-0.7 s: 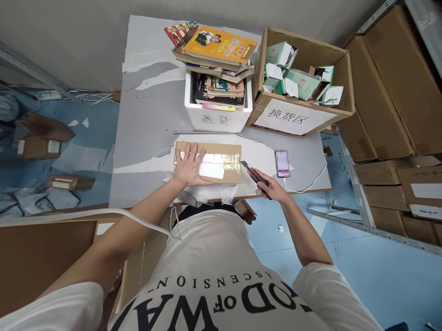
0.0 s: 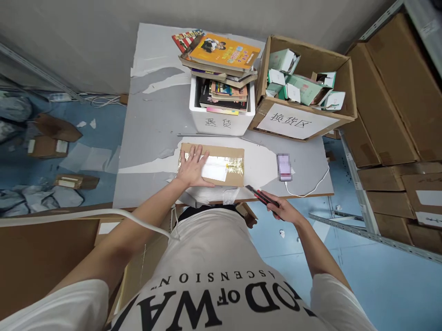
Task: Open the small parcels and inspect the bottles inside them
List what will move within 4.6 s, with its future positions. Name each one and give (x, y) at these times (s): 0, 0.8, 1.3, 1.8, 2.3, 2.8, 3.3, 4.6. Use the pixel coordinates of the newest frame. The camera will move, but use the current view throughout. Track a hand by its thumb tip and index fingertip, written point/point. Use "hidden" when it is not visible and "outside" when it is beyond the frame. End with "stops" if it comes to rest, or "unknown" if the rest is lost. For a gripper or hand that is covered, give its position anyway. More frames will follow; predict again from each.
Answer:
brown cardboard parcel: (211, 165) (212, 162) (212, 166) (216, 166) (215, 164) (200, 162) stops
red and black utility knife: (264, 200) (241, 153) (219, 134) (239, 182) (245, 180) (221, 148) (235, 171) hidden
left hand: (213, 186)/(208, 153) (178, 163)/(181, 160) (194, 195)/(195, 189) (195, 152)/(189, 142) (186, 144)/(189, 141) (173, 182)/(169, 176) (201, 181)/(200, 150) unknown
right hand: (269, 202)/(264, 188) (249, 151)/(249, 152) (231, 136)/(233, 137) (251, 188)/(248, 185) (252, 182)/(252, 178) (235, 146)/(234, 143) (245, 173)/(248, 160) unknown

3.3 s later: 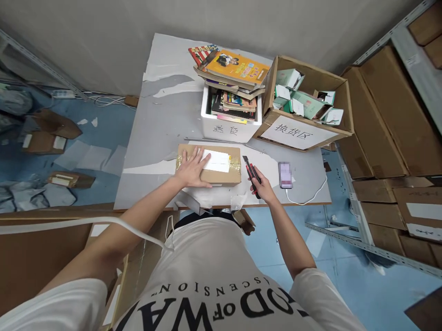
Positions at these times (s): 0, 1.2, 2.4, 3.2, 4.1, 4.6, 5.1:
red and black utility knife: (252, 176) hidden (253, 195) hidden (222, 207) stops

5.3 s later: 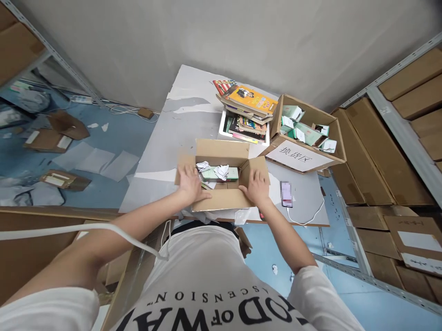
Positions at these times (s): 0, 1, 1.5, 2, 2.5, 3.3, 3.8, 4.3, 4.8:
crumpled white packing paper: (216, 171) (216, 177) (213, 184) (207, 185) (209, 183) (199, 167) (142, 192) (167, 189) (163, 188)
left hand: (214, 191)/(203, 171) (211, 183)/(211, 167) (208, 174)/(208, 172) (209, 178)/(208, 172) (213, 182)/(212, 178) (200, 168)/(203, 154) (149, 198)/(140, 186) (176, 195)/(164, 177) (191, 202)/(181, 172)
right hand: (240, 186)/(250, 171) (224, 182)/(218, 172) (218, 192)/(210, 191) unknown

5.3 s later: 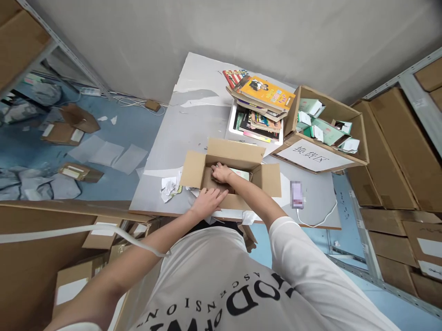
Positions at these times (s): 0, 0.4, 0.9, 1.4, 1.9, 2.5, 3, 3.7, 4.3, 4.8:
brown cardboard parcel: (231, 176) (232, 164) (232, 154) (232, 160) stops
green and white bottle carton: (233, 175) (234, 157) (259, 195) (241, 203) (247, 200) (246, 199) (244, 203) (245, 203) (254, 212) (266, 223)
light blue bottle: hidden hidden hidden hidden hidden hidden (246, 202) (273, 191) (260, 171) (259, 173)
left hand: (219, 209)/(226, 192) (221, 191)/(228, 180) (221, 177)/(229, 165) (243, 217)/(246, 185) (248, 210)/(249, 192) (242, 206)/(246, 184) (243, 210)/(245, 188) (246, 215)/(236, 186) (267, 207)/(260, 177) (264, 204)/(248, 175)
right hand: (214, 178)/(214, 177) (232, 160)/(229, 151) (260, 206)/(258, 196) (243, 214)/(240, 204) (259, 197)/(256, 196) (252, 202)/(253, 200) (249, 208)/(251, 196) (300, 200)/(299, 186) (265, 192)/(252, 189) (289, 184)/(289, 172)

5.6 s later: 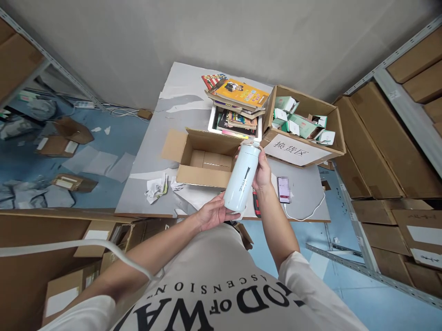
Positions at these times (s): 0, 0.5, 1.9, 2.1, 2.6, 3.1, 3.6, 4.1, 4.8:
green and white bottle carton: (235, 213) (235, 213) (235, 213) (235, 213) (228, 209) (228, 206) (224, 206) (225, 205) (230, 203)
light blue bottle: (242, 177) (236, 179) (235, 182) (246, 178) (244, 189) (234, 196) (226, 198) (226, 198) (229, 201)
left hand: (227, 200)/(237, 193) (235, 209)/(221, 192) (234, 218)/(218, 194) (225, 216)/(214, 191) (225, 202)/(227, 187) (222, 197)/(226, 190) (219, 196)/(223, 189) (221, 198)/(218, 190) (226, 216)/(226, 199)
right hand: (263, 150)/(250, 145) (252, 162)/(255, 153) (252, 162)/(251, 155) (270, 159)/(268, 151) (265, 188)/(269, 177) (241, 206)/(238, 193) (231, 204)/(223, 204) (232, 208)/(225, 200) (235, 218)/(230, 199)

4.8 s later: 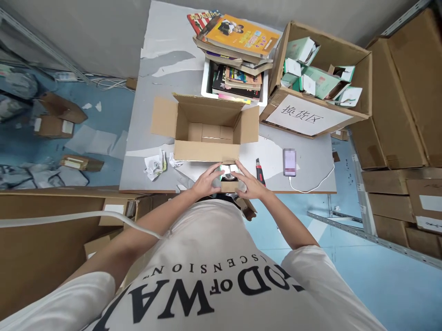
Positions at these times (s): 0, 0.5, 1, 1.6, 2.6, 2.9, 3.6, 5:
brown cardboard parcel: (208, 130) (208, 130) (208, 130) (208, 130) (206, 133) (208, 136) (216, 153) (212, 153)
green and white bottle carton: (229, 178) (224, 177) (253, 176) (369, 41) (324, 50) stops
left hand: (226, 191)/(226, 174) (226, 186)/(221, 169) (218, 182)/(217, 161) (210, 174)/(210, 166) (186, 155)/(185, 148) (186, 156)/(184, 149) (192, 162)/(189, 153) (204, 162)/(198, 152)
right hand: (235, 193)/(230, 174) (226, 187)/(221, 173) (257, 182)/(249, 167) (381, 42)/(410, 28) unknown

